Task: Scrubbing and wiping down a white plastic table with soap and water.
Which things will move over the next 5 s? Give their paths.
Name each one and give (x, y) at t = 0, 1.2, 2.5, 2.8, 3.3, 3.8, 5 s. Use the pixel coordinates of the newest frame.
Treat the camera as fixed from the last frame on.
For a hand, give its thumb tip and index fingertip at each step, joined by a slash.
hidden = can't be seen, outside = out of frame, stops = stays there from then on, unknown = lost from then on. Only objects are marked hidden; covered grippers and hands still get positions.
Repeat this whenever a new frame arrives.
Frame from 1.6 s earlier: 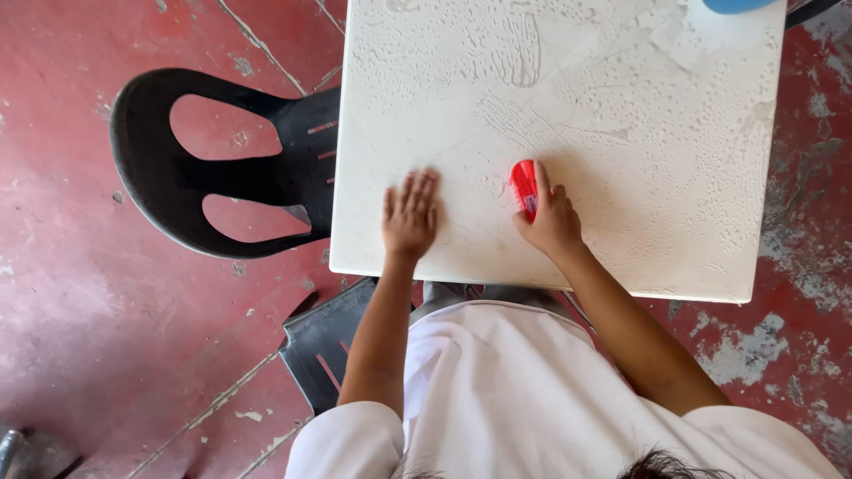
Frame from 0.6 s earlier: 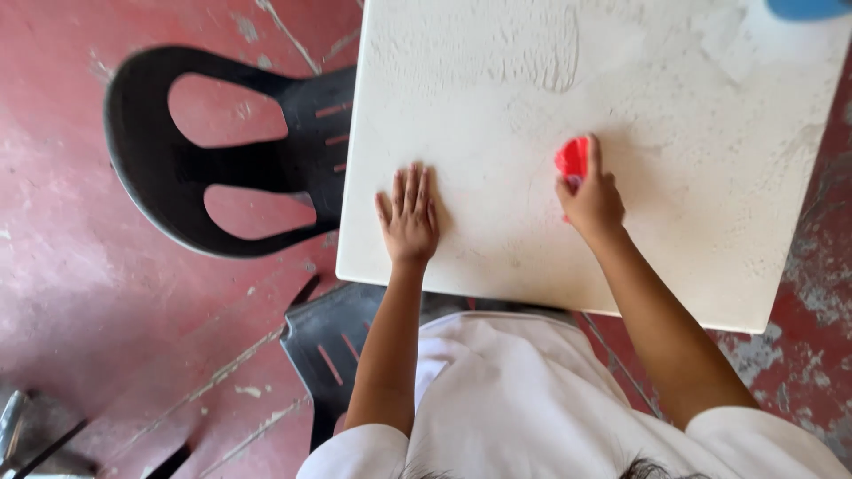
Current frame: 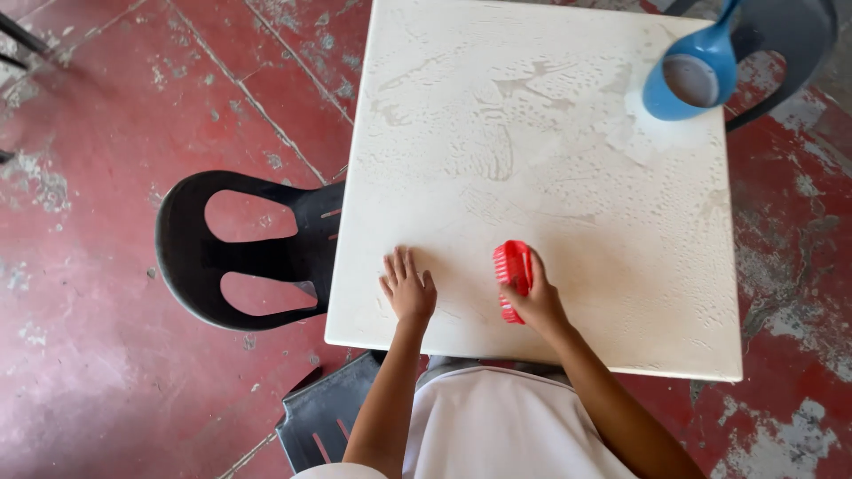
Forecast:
red scrub brush: (514, 278) (833, 298) (620, 152) (637, 190) (582, 133) (622, 165) (558, 173)
left hand: (426, 272)/(409, 248) (692, 273)/(673, 248) (608, 211)/(585, 209) (610, 211)/(587, 211) (607, 214)/(587, 211) (599, 200)/(572, 208) (564, 208)/(541, 205)
right hand: (503, 289)/(530, 249) (825, 304)/(833, 268) (628, 166)/(604, 157) (642, 192)/(610, 186) (586, 144)/(562, 123) (627, 174)/(596, 156) (564, 186)/(535, 168)

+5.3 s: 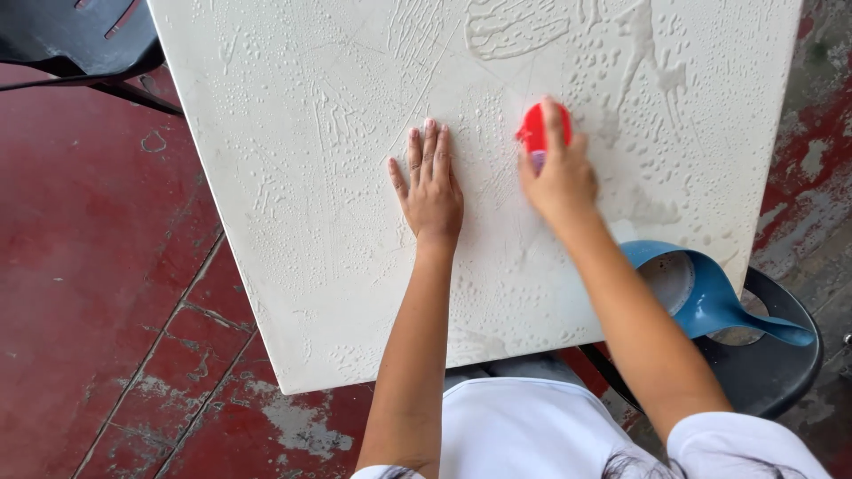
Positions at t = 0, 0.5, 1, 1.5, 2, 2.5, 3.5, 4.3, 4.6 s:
red scrub brush: (545, 136) (486, 181) (590, 171) (526, 184) (471, 224) (459, 210) (486, 138) (429, 186) (435, 194)
left hand: (444, 163)/(439, 127) (443, 168)/(434, 135) (471, 167)/(466, 135) (472, 166)/(480, 140) (408, 176)/(392, 141) (400, 176)/(388, 140) stops
right hand: (519, 161)/(546, 109) (473, 215)/(471, 162) (551, 178)/(586, 140) (506, 199)/(536, 153) (466, 229)/(478, 180) (448, 234)/(447, 182) (474, 158)/(492, 104) (422, 211)/(413, 156) (440, 201)/(438, 147)

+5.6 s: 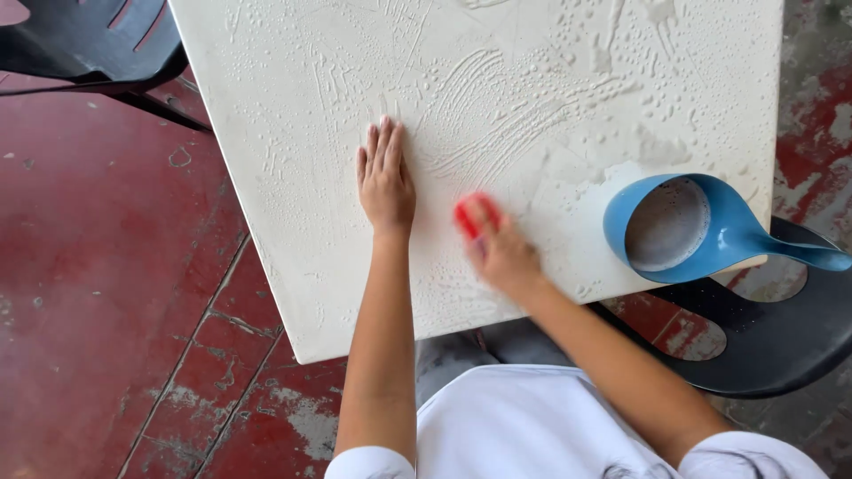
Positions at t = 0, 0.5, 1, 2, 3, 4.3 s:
red scrub brush: (479, 224) (517, 168) (515, 179) (565, 235) (385, 288) (329, 172)
left hand: (397, 152)/(398, 120) (472, 234)/(453, 206) (469, 235)/(457, 206) (527, 233)/(532, 201) (320, 261)/(299, 232) (307, 179)/(282, 144)
right hand: (466, 242)/(472, 198) (502, 189)/(516, 138) (502, 203)/(513, 151) (545, 252)/(583, 201) (374, 307)/(382, 261) (316, 185)/(326, 141)

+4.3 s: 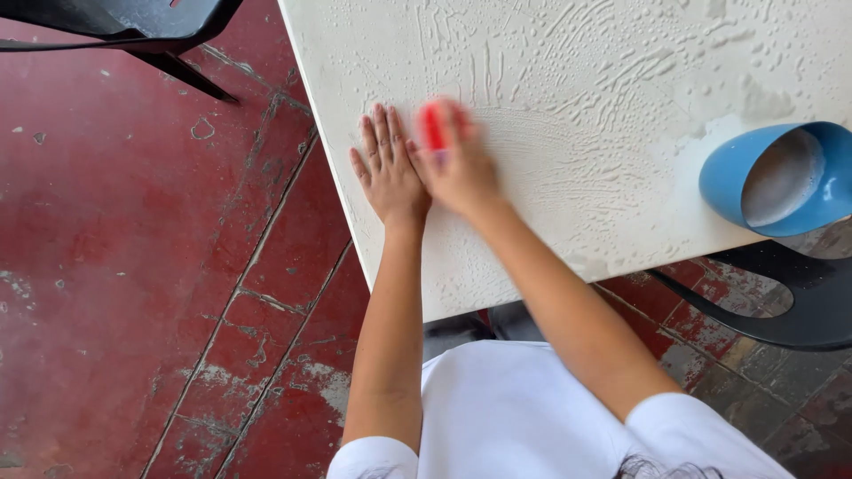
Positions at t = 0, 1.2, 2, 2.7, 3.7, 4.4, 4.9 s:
red scrub brush: (441, 134) (600, 191) (838, 175) (657, 138) (716, 123) (701, 99) (731, 126)
blue plastic water dipper: (783, 178) (783, 178) (810, 179) (630, 147) (535, 127) stops
left hand: (411, 144)/(384, 106) (408, 106)/(377, 75) (743, 184)/(711, 138) (574, 191)/(566, 139) (623, 173)/(605, 142) (639, 131)/(625, 97) (637, 128)/(625, 93)
right hand: (422, 150)/(444, 100) (579, 193)/(631, 166) (817, 175)/outside (639, 168)/(681, 101) (706, 133)/(734, 108) (683, 122)/(716, 74) (712, 152)/(735, 103)

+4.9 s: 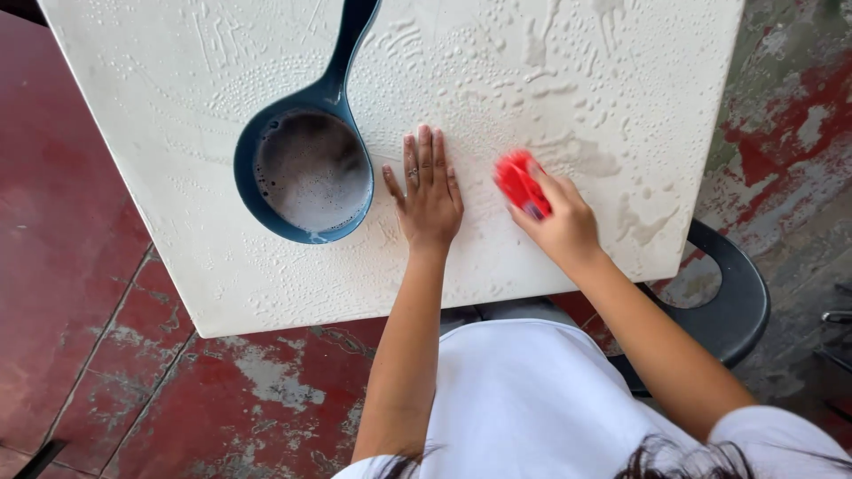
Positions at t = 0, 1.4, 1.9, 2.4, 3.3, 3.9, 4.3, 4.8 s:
red scrub brush: (523, 185) (492, 208) (517, 98) (536, 190) (631, 275) (515, 310) (573, 302) (575, 273)
left hand: (447, 169)/(435, 132) (445, 171)/(434, 135) (444, 170)/(435, 135) (445, 168)/(436, 134) (458, 174)/(452, 137) (510, 264)/(524, 233) (511, 263)/(527, 232) (556, 239)/(568, 204)
right hand: (507, 207)/(526, 162) (483, 225)/(492, 174) (492, 130)/(512, 79) (517, 205)/(544, 167) (603, 267)/(640, 259) (507, 310)/(538, 298) (555, 300)/(595, 290) (555, 282)/(593, 257)

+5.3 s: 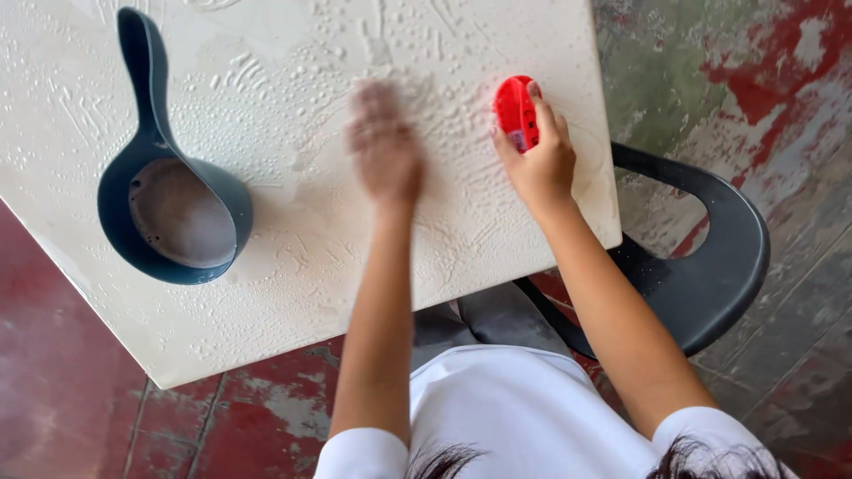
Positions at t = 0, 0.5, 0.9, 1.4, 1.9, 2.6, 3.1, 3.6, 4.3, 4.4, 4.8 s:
red scrub brush: (518, 116) (392, 181) (383, 175) (379, 104) (371, 135) (428, 132) (348, 209) (405, 114) (361, 180) (316, 140) (308, 124)
left hand: (399, 122)/(378, 85) (344, 181)/(328, 147) (342, 180)/(324, 147) (345, 181)/(327, 147) (346, 181)/(329, 148) (349, 200)/(337, 164) (324, 198)/(305, 165) stops
right hand: (496, 129)/(536, 84) (390, 189)/(385, 139) (374, 196)/(374, 146) (362, 124)/(382, 77) (357, 155)/(372, 103) (398, 133)/(424, 104) (339, 209)/(347, 170) (381, 113)/(403, 73) (351, 198)/(349, 153) (321, 171)/(313, 126) (312, 153)/(305, 113)

